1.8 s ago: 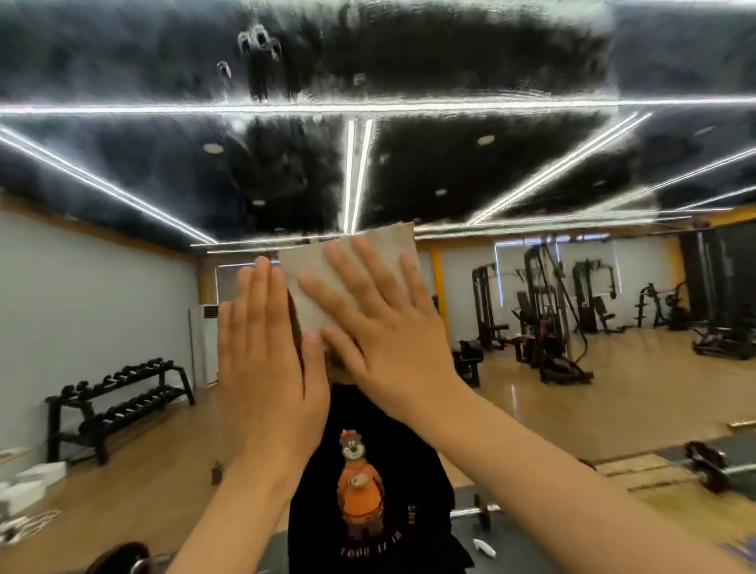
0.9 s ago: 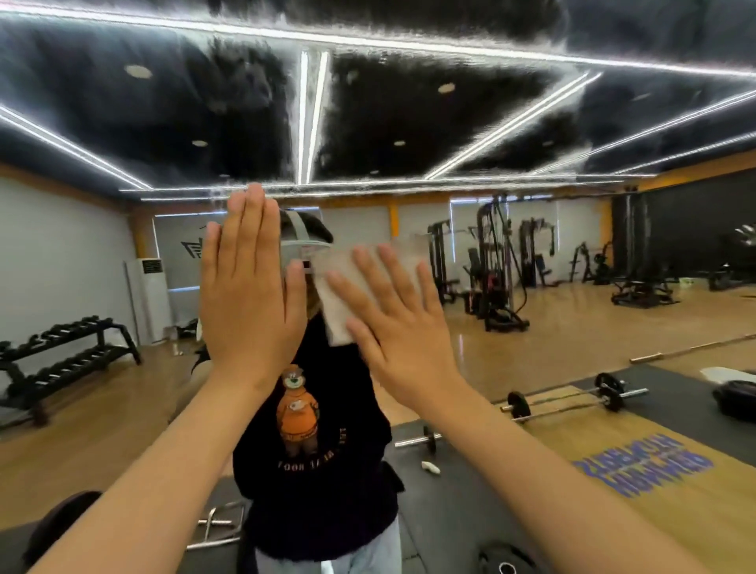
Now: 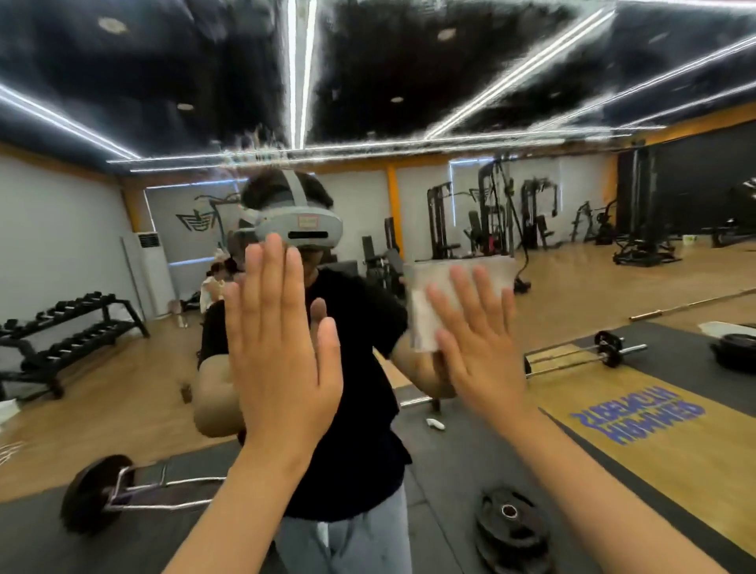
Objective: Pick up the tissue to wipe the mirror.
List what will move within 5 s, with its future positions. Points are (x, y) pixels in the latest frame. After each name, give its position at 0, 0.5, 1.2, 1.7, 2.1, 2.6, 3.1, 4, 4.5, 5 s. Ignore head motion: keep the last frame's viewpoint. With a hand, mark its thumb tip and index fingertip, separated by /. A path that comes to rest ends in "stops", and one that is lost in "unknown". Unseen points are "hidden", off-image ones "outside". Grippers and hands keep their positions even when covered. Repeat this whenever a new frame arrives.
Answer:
folded white tissue: (461, 302) (470, 332) (568, 354) (476, 430) (552, 410) (394, 479) (571, 418) (397, 510) (552, 476) outside
left hand: (322, 314)/(281, 243) (327, 348)/(303, 291) (330, 345)/(303, 289) (342, 408)/(321, 349) (347, 459)/(336, 407) (352, 466)/(335, 412) (359, 457)/(337, 407) outside/(334, 558) outside/(332, 555) outside
right hand: (444, 324)/(437, 278) (436, 351)/(463, 308) (546, 359)/(569, 336) (457, 451)/(453, 409) (519, 426)/(545, 385) (387, 508)/(370, 470) (553, 432)/(562, 394) (368, 547)/(349, 509) (518, 487)/(521, 444) outside

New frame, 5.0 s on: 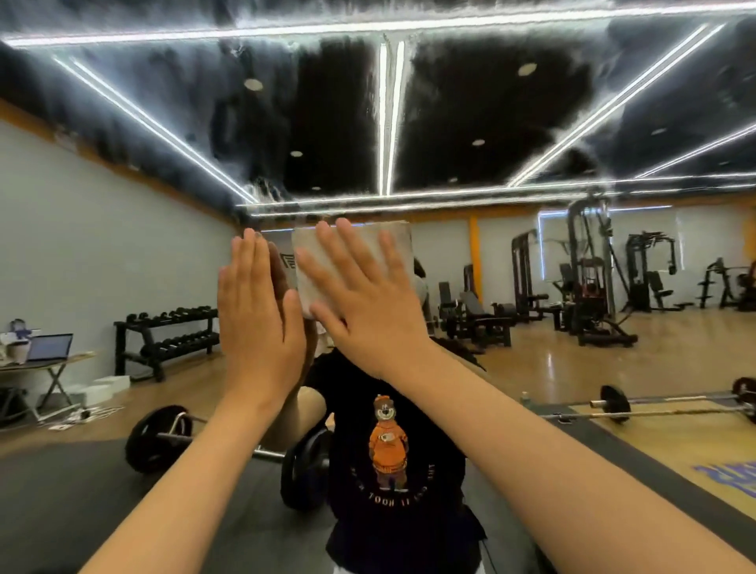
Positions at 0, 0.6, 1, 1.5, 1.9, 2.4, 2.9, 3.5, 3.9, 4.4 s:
folded white tissue: (353, 267) (529, 285) (371, 342) (471, 372) (366, 345) (416, 463) (466, 430) (559, 335) (559, 553) outside
left hand: (288, 288)/(254, 235) (298, 300)/(259, 246) (292, 361)/(262, 301) (300, 376)/(270, 318) (297, 377)/(271, 319) (297, 376)/(271, 320) (357, 471)/(330, 409) (358, 477)/(336, 421) outside/(293, 520) outside/(278, 526)
right hand: (316, 300)/(306, 247) (489, 295)/(506, 244) (343, 376)/(327, 328) (430, 382)/(445, 332) (331, 370)/(326, 320) (391, 495)/(369, 448) (434, 456)/(424, 405) (516, 349)/(522, 302) (514, 559)/(529, 506) outside

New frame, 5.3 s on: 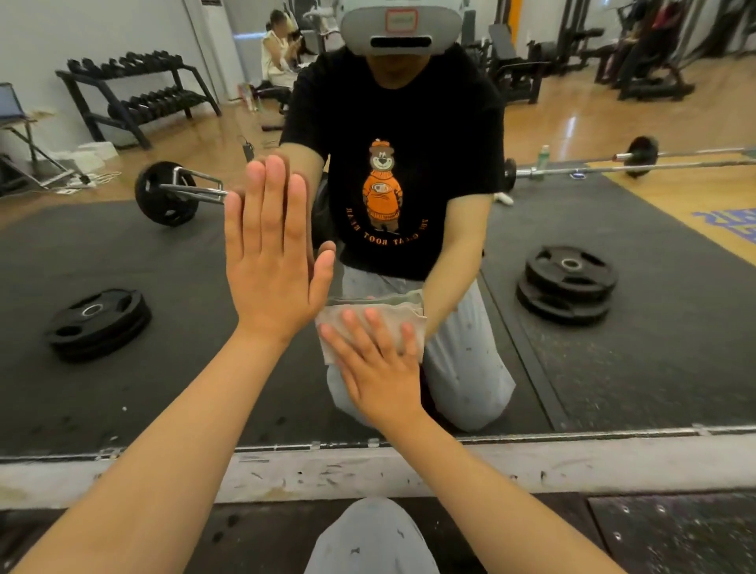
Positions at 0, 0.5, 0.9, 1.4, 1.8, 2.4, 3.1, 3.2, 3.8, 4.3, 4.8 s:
folded white tissue: (373, 334) (613, 318) (431, 360) (541, 377) (474, 391) (487, 416) (657, 415) (655, 415) (750, 259) outside hidden
left hand: (324, 238)/(276, 172) (324, 234)/(275, 167) (327, 235)/(275, 167) (323, 233)/(272, 165) (324, 235)/(274, 165) (323, 235)/(273, 165) (652, 232)/(718, 174) (651, 229)/(719, 174) (680, 231)/(719, 174) outside unknown
right hand: (344, 350)/(332, 313) (572, 332)/(570, 297) (404, 381)/(398, 348) (528, 389)/(502, 366) (459, 409)/(443, 382) (490, 435)/(455, 418) (661, 435)/(618, 415) (651, 432)/(613, 413) (692, 277)/(707, 232) outside unknown

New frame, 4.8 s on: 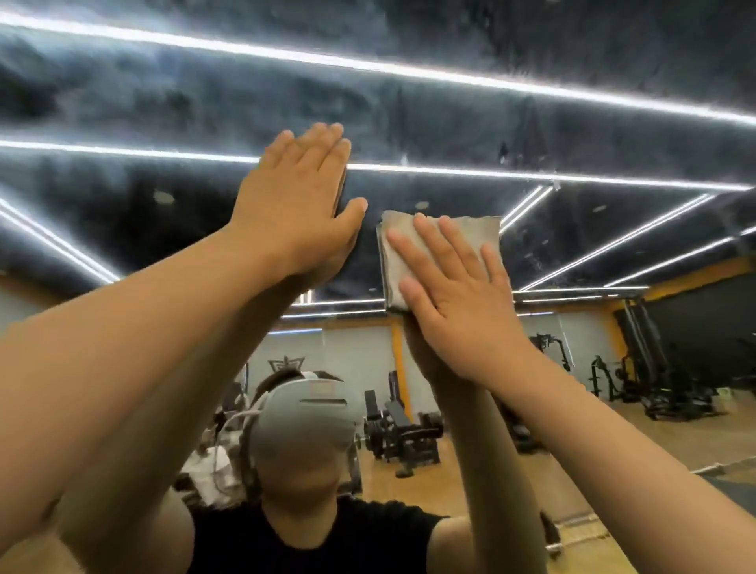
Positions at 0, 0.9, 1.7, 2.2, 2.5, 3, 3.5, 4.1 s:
folded white tissue: (441, 262) (438, 195) (402, 55) outside outside outside outside outside
left hand: (361, 198)/(341, 133) (364, 134)/(350, 75) (357, 45)/(349, 42) outside outside outside outside outside
right hand: (409, 277)/(393, 222) (404, 202)/(396, 153) (376, 61)/(379, 42) outside outside outside outside outside

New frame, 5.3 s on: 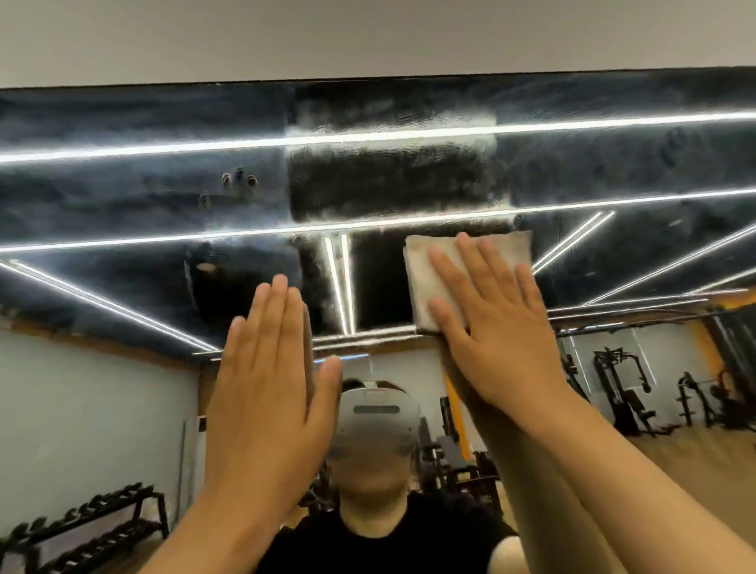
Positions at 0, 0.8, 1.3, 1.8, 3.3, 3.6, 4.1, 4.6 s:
folded white tissue: (469, 282) (494, 382) (551, 441) outside outside outside outside outside
left hand: (334, 354)/(293, 286) (334, 367)/(292, 302) outside/(292, 493) outside/(294, 506) outside outside outside outside
right hand: (441, 299)/(437, 241) (443, 406)/(450, 337) (514, 469)/(511, 398) outside/(494, 549) outside outside outside outside

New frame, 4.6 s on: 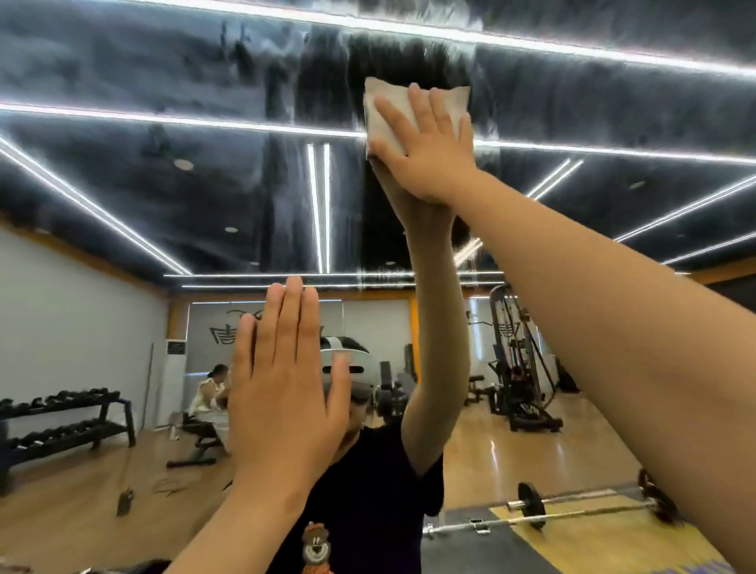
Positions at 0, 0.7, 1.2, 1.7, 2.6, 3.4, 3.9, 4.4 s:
folded white tissue: (417, 121) (477, 361) (443, 303) outside outside outside outside outside
left hand: (339, 354)/(302, 289) (337, 353)/(301, 285) (337, 350)/(303, 284) (340, 560)/(312, 469) outside outside outside outside
right hand: (378, 139)/(382, 97) (440, 386)/(435, 328) (409, 326)/(406, 273) outside outside outside outside outside

